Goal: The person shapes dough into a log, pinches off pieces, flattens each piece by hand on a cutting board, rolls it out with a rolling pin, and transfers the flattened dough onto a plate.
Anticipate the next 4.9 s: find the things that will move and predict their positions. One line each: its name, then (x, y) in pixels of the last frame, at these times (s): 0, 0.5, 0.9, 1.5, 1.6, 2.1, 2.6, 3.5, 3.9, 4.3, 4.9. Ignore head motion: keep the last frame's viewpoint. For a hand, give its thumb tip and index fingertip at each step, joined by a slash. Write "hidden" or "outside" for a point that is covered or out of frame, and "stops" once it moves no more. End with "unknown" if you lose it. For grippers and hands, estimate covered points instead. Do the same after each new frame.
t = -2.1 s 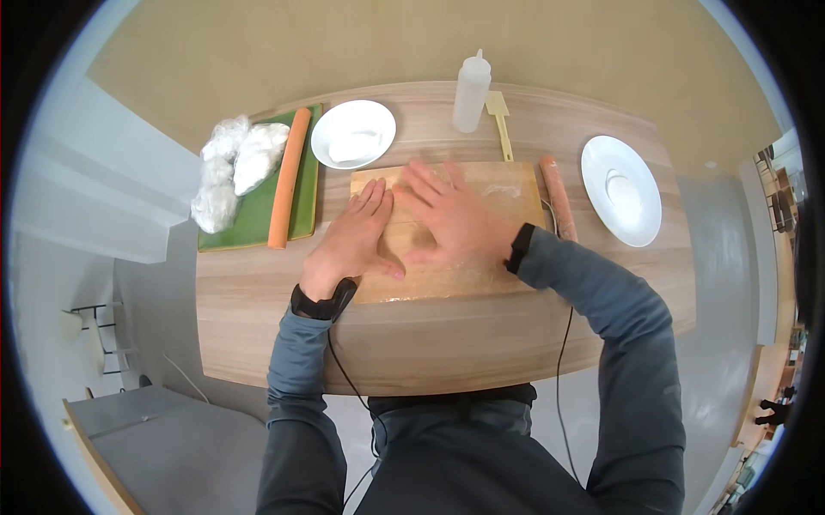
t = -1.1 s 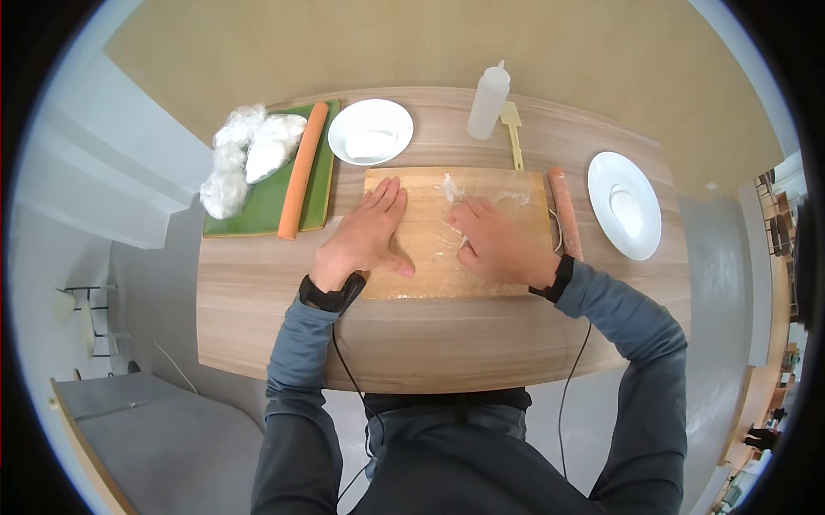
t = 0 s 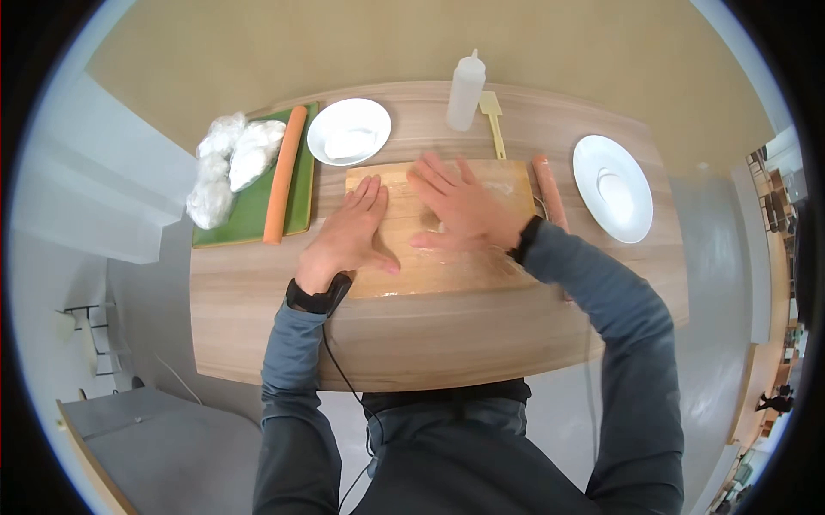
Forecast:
left hand: (394, 270)/(384, 187) (395, 271)/(385, 187) (378, 205)/(377, 185) (354, 190)/(359, 201) (354, 191)/(359, 202) (358, 192)/(364, 197) (359, 192)/(363, 199) stops
right hand: (423, 248)/(420, 179) (422, 250)/(417, 184) (434, 253)/(429, 194) (446, 227)/(428, 193) (444, 242)/(422, 211) (450, 235)/(438, 202) (455, 275)/(445, 221) (453, 264)/(443, 200) (412, 229)/(416, 178) (444, 232)/(432, 201) (445, 242)/(430, 204)

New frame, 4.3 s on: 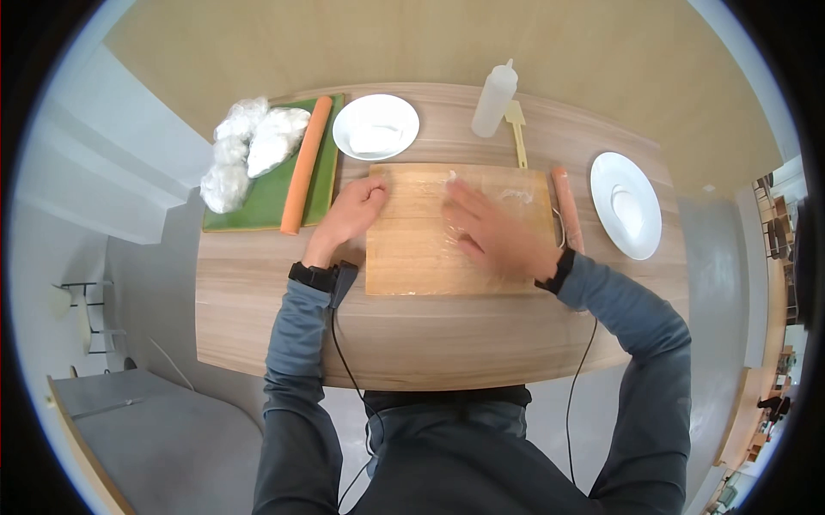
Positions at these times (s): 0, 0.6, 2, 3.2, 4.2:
small round white dough piece: (486, 244) (487, 246) (464, 217) (463, 219) hidden
right hand: (466, 236)/(456, 203) (466, 245)/(454, 206) (454, 206)/(443, 172) (455, 194)/(447, 182) (439, 281)/(433, 214)

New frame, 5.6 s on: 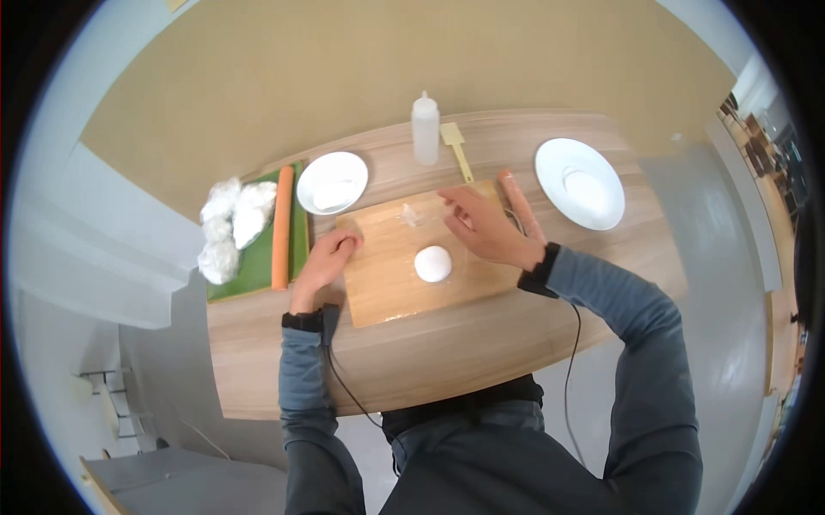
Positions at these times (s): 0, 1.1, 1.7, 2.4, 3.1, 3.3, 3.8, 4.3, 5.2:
plastic-wrapped rolling pin: (531, 225) (437, 272) (429, 250) (429, 259) (429, 254) (426, 242) (428, 250) (430, 266) (436, 283)
left hand: (354, 241)/(359, 243) (410, 303)/(403, 255) (403, 273)/(390, 221) (399, 288)/(390, 231) (399, 265)/(389, 217) (396, 241)/(383, 199) (397, 257)/(384, 209) (400, 291)/(390, 234) (415, 330)/(401, 261)
right hand: (452, 225)/(446, 198) (481, 272)/(462, 254) (455, 255)/(444, 205) (454, 263)/(445, 210) (450, 239)/(441, 196) (441, 216)/(433, 181) (448, 242)/(441, 204) (458, 273)/(450, 222) (473, 317)/(464, 248)

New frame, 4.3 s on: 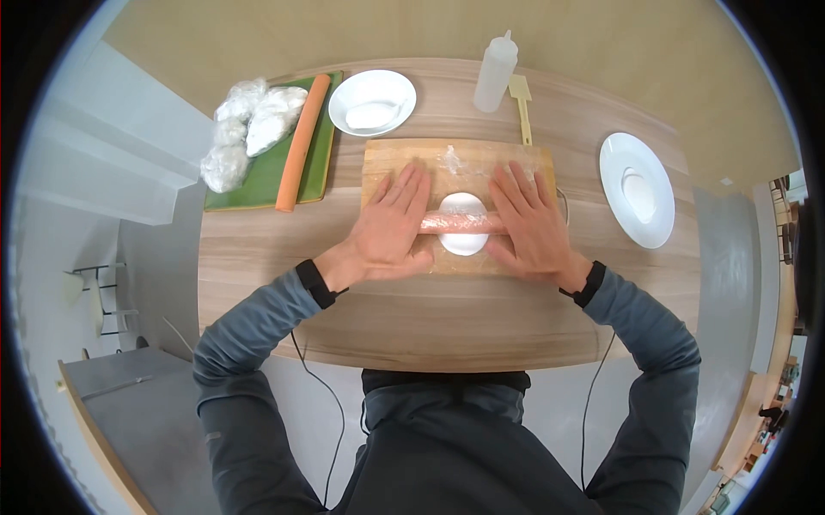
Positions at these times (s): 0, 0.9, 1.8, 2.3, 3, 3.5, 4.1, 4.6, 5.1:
plastic-wrapped rolling pin: (460, 224) (463, 245) (462, 236) (464, 230) (463, 232) (460, 248) (461, 190) (460, 210) (461, 200)
left hand: (419, 244)/(426, 177) (425, 294)/(431, 212) (430, 286)/(427, 207) (442, 266)/(429, 184) (439, 258)/(433, 183) (418, 255)/(435, 228) (420, 201)/(430, 153) (418, 250)/(432, 184) (421, 228)/(422, 163)
right hand: (492, 243)/(499, 184) (493, 297)/(507, 218) (492, 278)/(505, 196) (491, 263)/(509, 186) (491, 261)/(504, 190) (523, 255)/(503, 226) (511, 201)/(495, 157) (511, 251)/(502, 190) (498, 220)/(499, 158)

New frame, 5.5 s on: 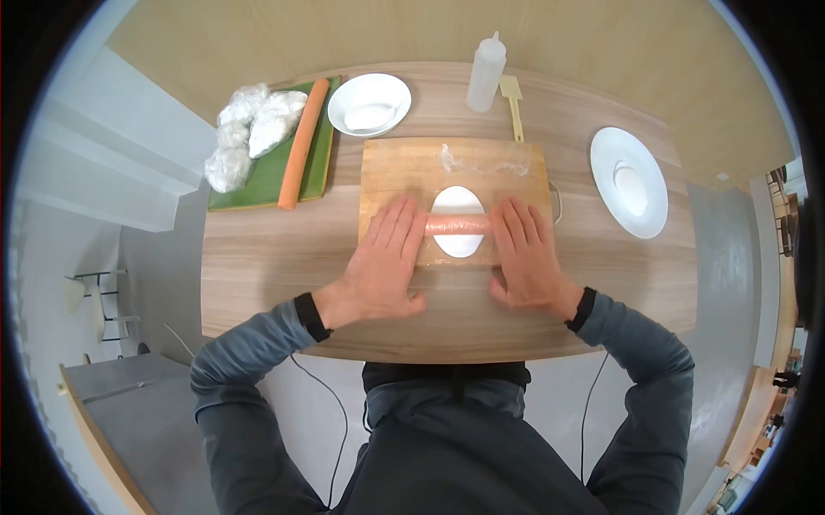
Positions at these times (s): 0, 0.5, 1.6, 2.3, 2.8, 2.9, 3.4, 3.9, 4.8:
plastic-wrapped rolling pin: (458, 224) (457, 217) (459, 216) (462, 224) (463, 210) (463, 197) (467, 224) (461, 240) (578, 206)
left hand: (420, 289)/(421, 212) (439, 255)/(422, 180) (451, 258)/(424, 179) (453, 287)/(427, 197) (455, 256)/(430, 173) (457, 227)/(426, 147) (453, 292)/(433, 203) (417, 193)/(411, 169) (396, 189)/(389, 188)
right hand: (500, 274)/(500, 211) (488, 252)/(504, 184) (483, 256)/(506, 180) (488, 264)/(510, 191) (481, 235)/(512, 165) (479, 205)/(511, 143) (492, 259)/(515, 195) (526, 253)/(514, 222) (514, 231)/(497, 199)

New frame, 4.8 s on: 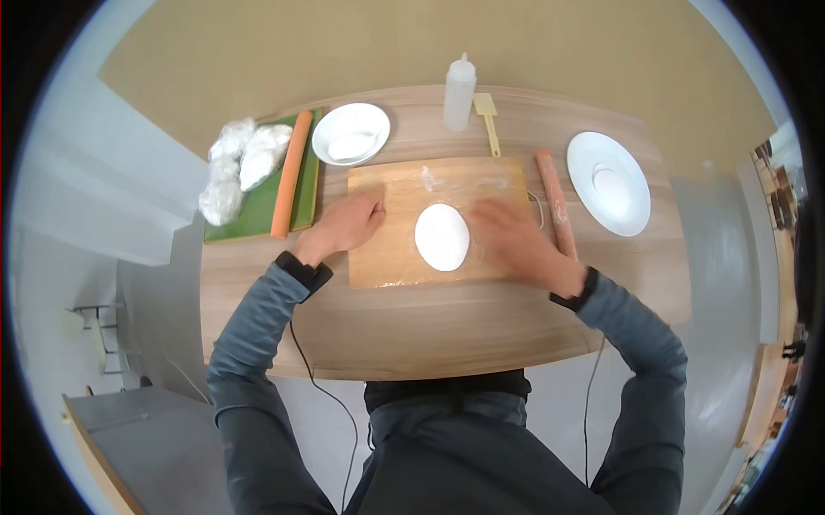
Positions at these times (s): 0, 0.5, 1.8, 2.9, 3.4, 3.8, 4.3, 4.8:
small round white dough piece: (442, 237) (441, 254) (594, 198) (612, 188) stops
short white dough log: (351, 145) (351, 145) (351, 145) (435, 220) (452, 247) (434, 243) (447, 241) (448, 243)
left hand: (381, 213)/(375, 213) (381, 214)/(374, 212) (368, 164)/(364, 160) (447, 220)/(444, 223) (446, 260)/(447, 241) (453, 234)/(449, 242) (447, 249)/(443, 236) (447, 254)/(436, 252)
right hand: (496, 244)/(477, 214) (449, 248)/(439, 237) (587, 198)/(580, 180) (448, 218)/(444, 198) (458, 267)/(454, 243) (449, 253)/(448, 219) (454, 256)/(461, 242) (463, 247)/(468, 236)

